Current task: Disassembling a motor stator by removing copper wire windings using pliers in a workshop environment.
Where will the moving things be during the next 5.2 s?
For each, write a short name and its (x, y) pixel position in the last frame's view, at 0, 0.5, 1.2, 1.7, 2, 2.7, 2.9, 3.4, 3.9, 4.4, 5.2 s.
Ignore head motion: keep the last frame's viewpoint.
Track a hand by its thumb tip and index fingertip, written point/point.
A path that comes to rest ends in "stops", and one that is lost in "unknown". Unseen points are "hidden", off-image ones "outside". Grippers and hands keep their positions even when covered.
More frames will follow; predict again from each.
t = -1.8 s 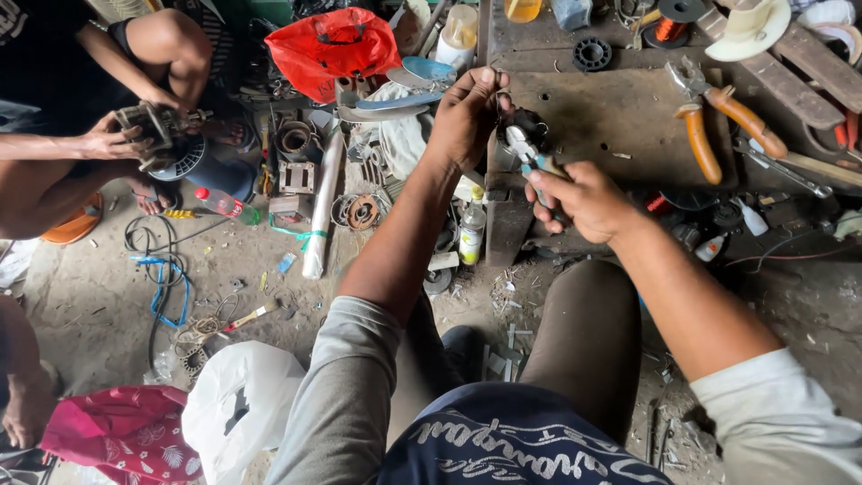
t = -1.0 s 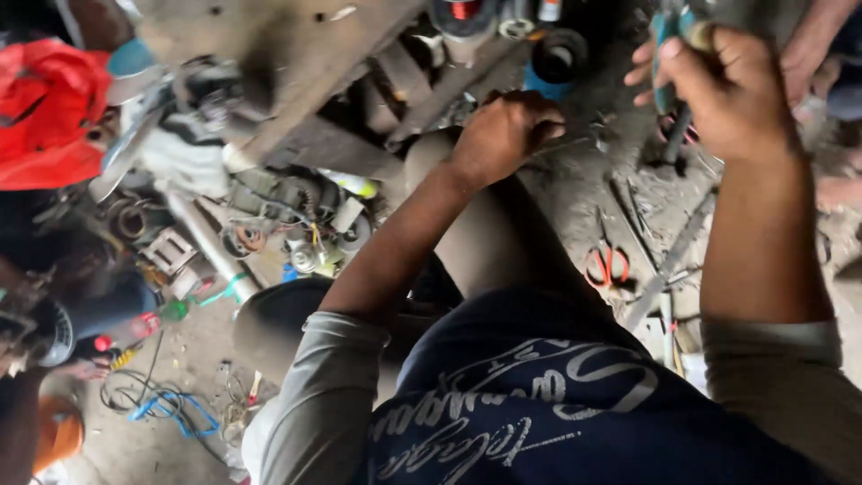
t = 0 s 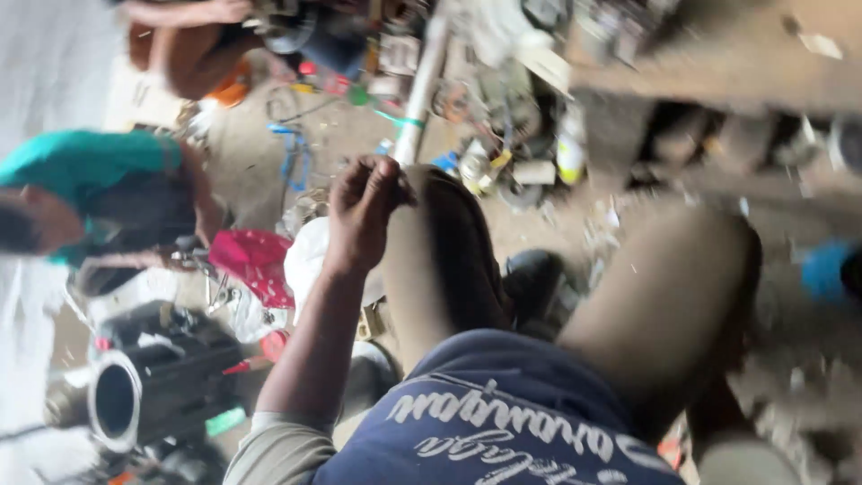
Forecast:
blue-handled cutting pliers: hidden hidden (496, 210) (520, 229) (534, 240) (565, 266) (551, 261) (568, 257) (570, 252) (563, 209) (544, 165)
metal motor stator: (613, 20) (613, 20) (613, 20) (613, 20) (613, 20) (613, 20) (613, 20) (613, 20) (613, 20) (613, 20) (525, 89)
left hand: (387, 160)/(396, 166) (467, 218)/(476, 216) (384, 205)/(392, 203) (417, 267)/(417, 269) (416, 273)/(417, 272) (409, 244)/(412, 245) (387, 167)/(391, 163) (423, 158)/(420, 161) (426, 158)/(423, 161) (491, 147)/(459, 36) (543, 134)/(551, 56)
right hand: (675, 265)/(687, 269) (646, 325)/(653, 316) (499, 238)/(495, 232) unknown

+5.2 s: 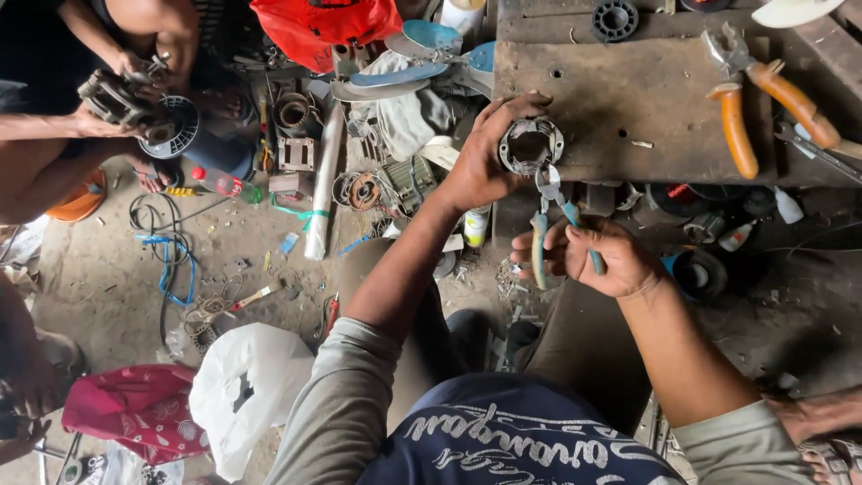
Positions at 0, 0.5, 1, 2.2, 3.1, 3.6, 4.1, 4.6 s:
blue-handled cutting pliers: (554, 210) (561, 215) (566, 222) (609, 216) (596, 220) (589, 218) (582, 187) (585, 191)
metal motor stator: (531, 145) (536, 146) (543, 162) (549, 155) (570, 166) (562, 162) (548, 131) (558, 142)
left hand: (540, 180)/(544, 114) (550, 177)/(545, 108) (508, 154)/(574, 138) (554, 192)/(547, 119) (541, 178)/(566, 125) (538, 155)/(565, 125) (550, 163)/(545, 94) (565, 106)/(562, 105)
right hand: (578, 233)/(554, 246) (576, 234)/(555, 247) (594, 230)/(578, 244) (620, 241)/(597, 239) (599, 245)/(601, 227) (584, 239)/(587, 248) (580, 199)/(596, 200) (576, 218)/(587, 225)

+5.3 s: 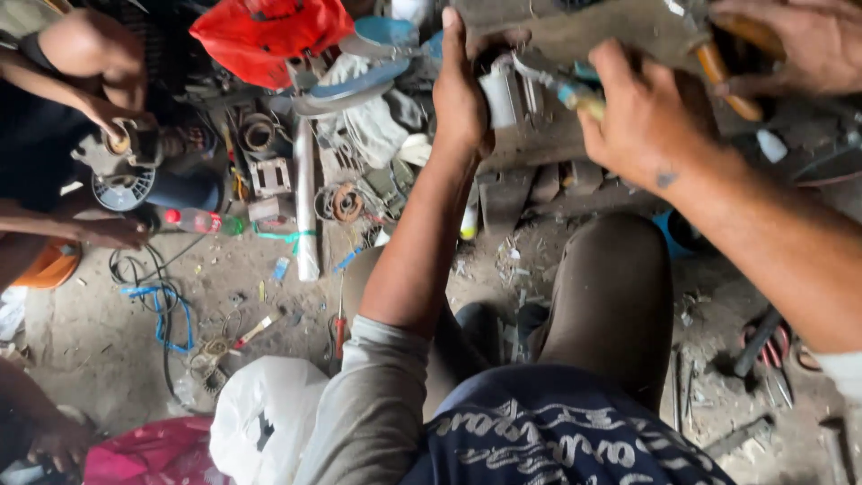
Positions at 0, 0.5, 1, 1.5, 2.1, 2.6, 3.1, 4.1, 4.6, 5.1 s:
blue-handled cutting pliers: (568, 92) (564, 117) (531, 153) (553, 159) (531, 173) (537, 157) (536, 151) (552, 122) (579, 137) (550, 154)
metal motor stator: (509, 89) (491, 91) (481, 100) (496, 105) (508, 101) (509, 93) (492, 91) (505, 85) (507, 94) (535, 79)
left hand: (442, 16)/(520, 28) (472, 48)/(488, 18) (445, 47)/(508, 60) (471, 60)/(524, 58) (464, 57)/(525, 64) (471, 64)/(508, 62) (467, 58)/(505, 69) (519, 131)/(495, 46) (530, 100)/(517, 86) (521, 104)/(537, 55)
right hand: (590, 94)/(599, 58) (576, 135)/(589, 118) (530, 178)/(523, 193) (556, 195)/(515, 166) (552, 209)/(489, 183) (540, 161)/(499, 176) (532, 170)/(530, 183) (566, 145)/(569, 110) (590, 164)/(571, 136) (568, 166)/(546, 174)

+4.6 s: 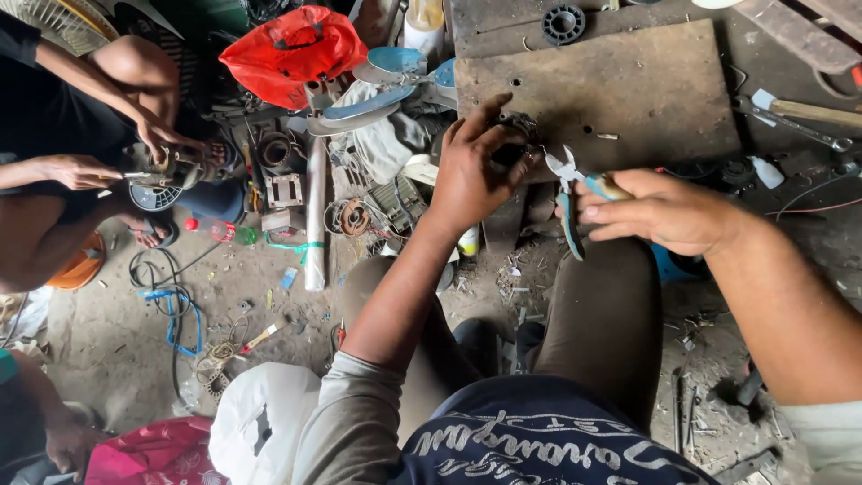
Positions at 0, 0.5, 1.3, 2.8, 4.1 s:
blue-handled cutting pliers: (578, 190) (551, 202) (561, 173) (586, 158) (637, 101)
metal motor stator: (512, 145) (541, 135) (528, 143) (494, 165) (494, 165)
left hand: (534, 153)/(524, 140) (527, 156)/(543, 115) (547, 179)/(525, 112) (557, 129)/(572, 123) (542, 124)/(555, 125)
right hand: (587, 215)/(572, 189) (566, 215)/(546, 220) (548, 191)/(562, 211) (607, 166)/(547, 168) (688, 54)/(679, 53)

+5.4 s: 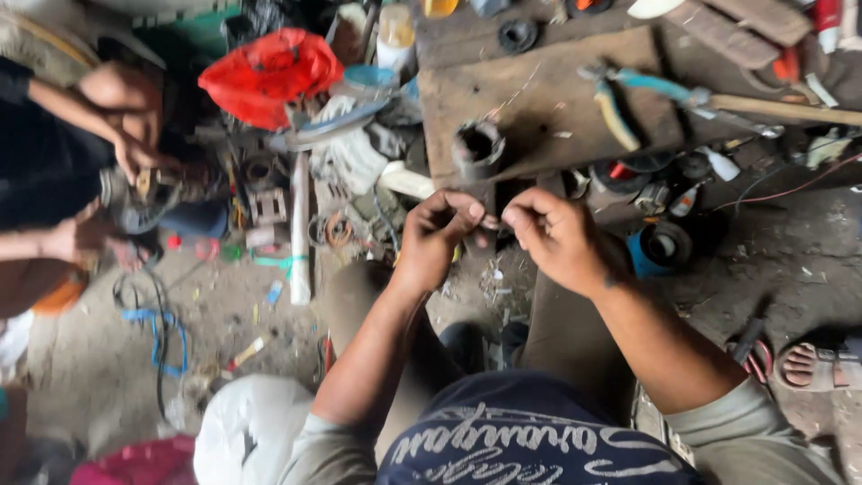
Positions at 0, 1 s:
left hand: (481, 203)/(483, 204) (497, 239)/(505, 238)

